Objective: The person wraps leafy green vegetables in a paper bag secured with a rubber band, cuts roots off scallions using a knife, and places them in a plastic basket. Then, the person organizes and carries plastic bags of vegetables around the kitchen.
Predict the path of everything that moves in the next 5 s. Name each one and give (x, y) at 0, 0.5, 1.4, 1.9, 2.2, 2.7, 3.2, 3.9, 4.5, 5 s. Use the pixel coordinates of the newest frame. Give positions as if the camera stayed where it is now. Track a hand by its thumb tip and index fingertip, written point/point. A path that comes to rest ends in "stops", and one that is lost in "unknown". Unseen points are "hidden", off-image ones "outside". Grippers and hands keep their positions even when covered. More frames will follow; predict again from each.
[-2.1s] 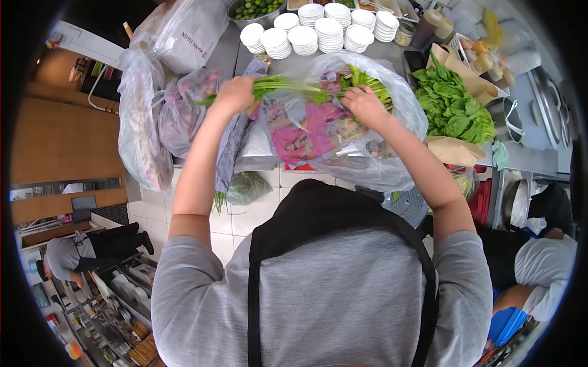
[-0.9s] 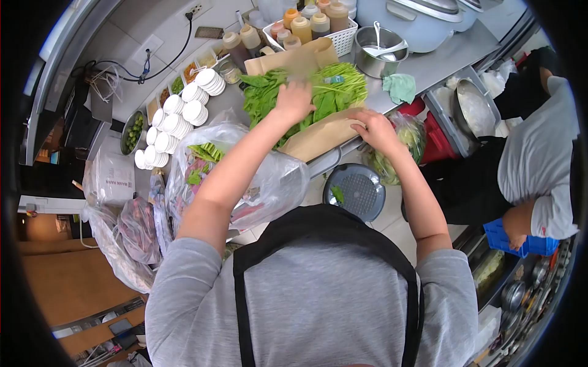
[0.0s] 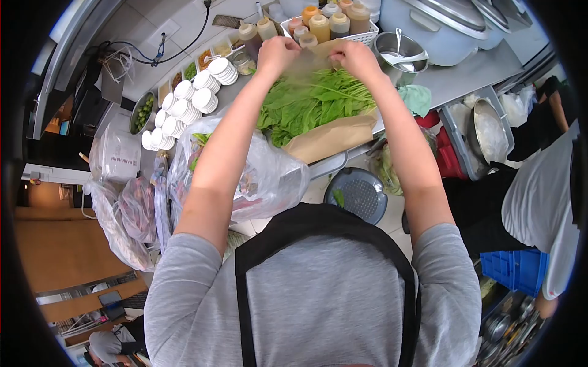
leafy green vegetables: (312, 103) (312, 103) (325, 109) (320, 108) (305, 105) (303, 101) (326, 116) (265, 124) (311, 78) (356, 42)
brown paper wrapper: (329, 138) (313, 144) (323, 162) (323, 137) (332, 132) (328, 123) (326, 116) (322, 101) (339, 103) (341, 87)
left hand: (294, 54)/(293, 50) (186, 137)/(182, 127) (327, 131)/(332, 117) (322, 125)/(318, 98) (314, 126)/(309, 118) (313, 111)/(310, 112) (322, 125)/(317, 93) (338, 129)/(336, 83) (343, 115)/(336, 90) (349, 100)/(334, 67)
right hand: (335, 58)/(335, 53) (327, 111)/(326, 107) (348, 147)/(345, 145) (330, 117)/(333, 116) (325, 113)/(329, 110) (351, 103)/(360, 102) (349, 140)/(340, 105) (346, 113)/(331, 102) (358, 99)/(348, 102) (357, 78)/(349, 69)

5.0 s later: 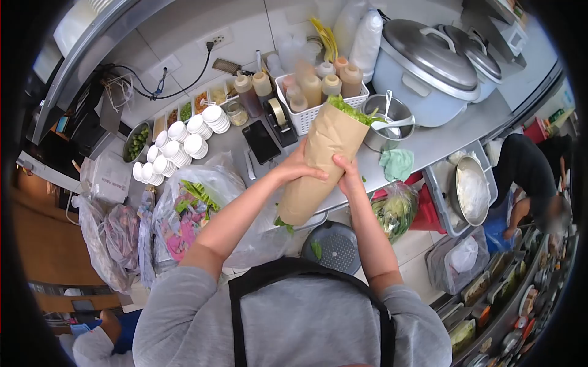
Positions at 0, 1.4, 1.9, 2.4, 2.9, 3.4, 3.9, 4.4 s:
leafy green vegetables: (345, 108) (198, 93) (266, 121) (185, 115) (344, 151) (371, 165) (343, 109) (263, 234)
brown paper wrapper: (322, 163) (178, 116) (209, 127) (249, 146) (272, 166) (295, 173) (295, 168) (271, 144)
rubber band: hidden (316, 34) (309, 19) (284, 149) (337, 176) (322, 168) (295, 168) (275, 141)
green cleaning cloth: (397, 164) (397, 164) (397, 164) (397, 164) (397, 164) (397, 164) (397, 164) (343, 167)
left hand: (327, 176)/(319, 137) (181, 136)/(165, 108) (210, 143)/(208, 104) (261, 155)/(283, 138) (278, 179)/(280, 143) (302, 195)/(308, 155) (302, 180)/(294, 133) (276, 150)/(267, 119)
right hand: (338, 154)/(333, 140) (314, 32)/(316, 32) (308, 15)/(309, 11) (279, 174)/(282, 143) (329, 195)/(333, 167) (347, 192)/(339, 189) (325, 205)/(321, 206) (353, 184)/(349, 166)

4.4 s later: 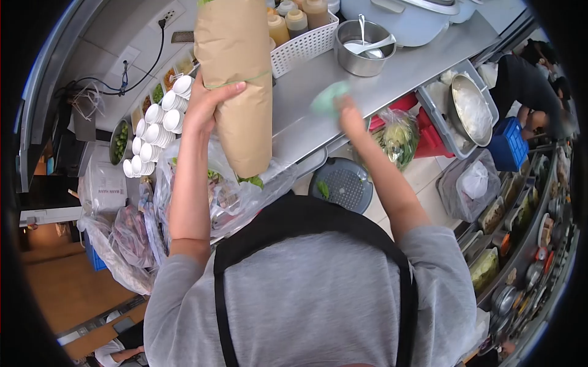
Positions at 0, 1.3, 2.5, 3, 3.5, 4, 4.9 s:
leafy green vegetables: (252, 181) (356, 169) (349, 173) stops
brown paper wrapper: (237, 83) (323, 115) (316, 114) stops
green cleaning cloth: (330, 99) (391, 85) (346, 91) stops
steel knife: (230, 118) (230, 118) (230, 118) (230, 118) (216, 112) (174, 194) (167, 189)
bunch of scallions: hidden (178, 282) (178, 282) (171, 282) (163, 282) (158, 260) (155, 261)
newspaper wrapper: hidden (151, 235) (147, 262) (144, 225) (147, 235) (162, 227) (156, 233)
large clear plastic bag with scraps: (216, 188) (216, 188) (202, 191) (208, 190) stops
left hand: (243, 86)/(229, 61) (323, 94)/(300, 99) (163, 244)/(154, 242) (159, 225)/(143, 223) (164, 235)/(149, 225) (174, 207)/(173, 208) (170, 226)/(163, 221)
right hand: (345, 114)/(336, 97) (401, 91)/(397, 80) (222, 204)/(234, 195) (240, 126)/(245, 121) (229, 119)/(229, 108) (181, 203)/(183, 197) (181, 204)/(182, 195)

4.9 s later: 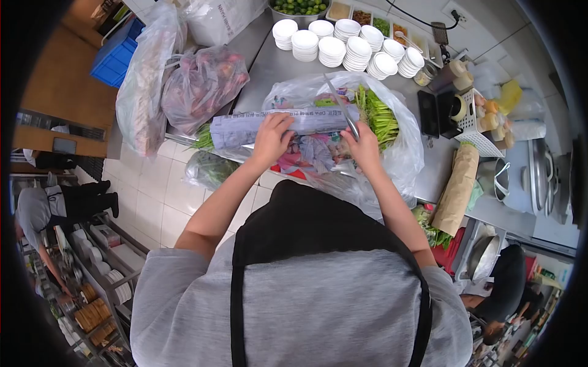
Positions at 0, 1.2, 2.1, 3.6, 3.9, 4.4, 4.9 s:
steel knife: (343, 107) (335, 98) (335, 103) (341, 103) (339, 93) (340, 66) (344, 85)
newspaper wrapper: (280, 125) (278, 131) (280, 130) (277, 111) (278, 112) (288, 112) (286, 115)
left hand: (294, 134)/(292, 121) (296, 143)/(296, 117) (308, 129)/(306, 118) (309, 129)/(309, 108) (308, 126)/(308, 106) (308, 126)/(308, 106) (334, 122)/(338, 113)
right hand: (343, 135)/(351, 130) (338, 123)/(349, 109) (331, 121)/(333, 105) (341, 119)/(347, 105) (343, 108)/(346, 98) (351, 94)/(353, 86) (346, 109)/(354, 105)

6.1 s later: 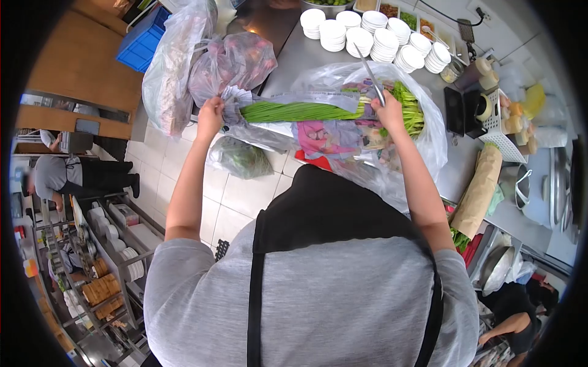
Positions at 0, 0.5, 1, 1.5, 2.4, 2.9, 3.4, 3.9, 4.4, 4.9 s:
steel knife: (371, 75) (395, 78) (392, 82) (384, 60) (370, 81) (378, 87) (396, 96) (394, 106) (394, 117) (402, 135)
bunch of scallions: (299, 111) (299, 111) (299, 111) (323, 109) (313, 103) (313, 107) (317, 108) (315, 109) stops
newspaper wrapper: (276, 98) (224, 71) (351, 66) (327, 88) stops
left hand: (222, 106)/(221, 103) (198, 41)/(203, 39) (343, 43)/(344, 40) (333, 102)/(332, 91) (347, 98)/(345, 90) (347, 112)/(348, 108) (358, 129)/(355, 98) (358, 129)/(358, 96) (354, 128)/(354, 104) (352, 127)/(352, 102)
right hand: (374, 103)/(379, 100) (383, 106)/(392, 105) (375, 108)/(386, 109) (385, 88)/(393, 84) (376, 94)/(379, 87) (373, 115)/(379, 113) (385, 120)/(390, 121) (380, 123)/(385, 125) (385, 143)/(390, 136) (397, 155)/(404, 145)

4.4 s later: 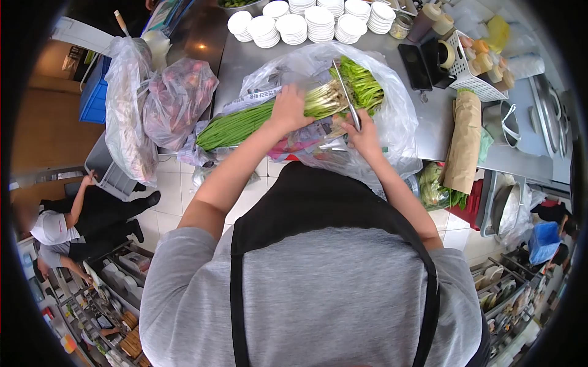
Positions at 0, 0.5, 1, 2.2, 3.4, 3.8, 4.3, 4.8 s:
steel knife: (347, 95) (361, 111) (354, 136) (325, 110) (401, 77) (426, 101) hidden hidden
bunch of scallions: (262, 117) (260, 116) (262, 116) (253, 119) (257, 120) (253, 116) (251, 122) (279, 130)
left hand: (310, 119)/(303, 95) (308, 118)/(301, 92) (314, 115)/(305, 88) (307, 118)/(304, 100) (302, 122)/(299, 102) (292, 111)/(288, 87) (294, 116)/(290, 91) (300, 126)/(304, 99)
right hand: (345, 125)/(349, 116) (361, 134)/(365, 121) (359, 154)/(360, 142) (330, 127)/(337, 123) (406, 98)/(412, 89) (419, 114)/(424, 106) (317, 110)/(317, 105) (358, 137)/(358, 129)

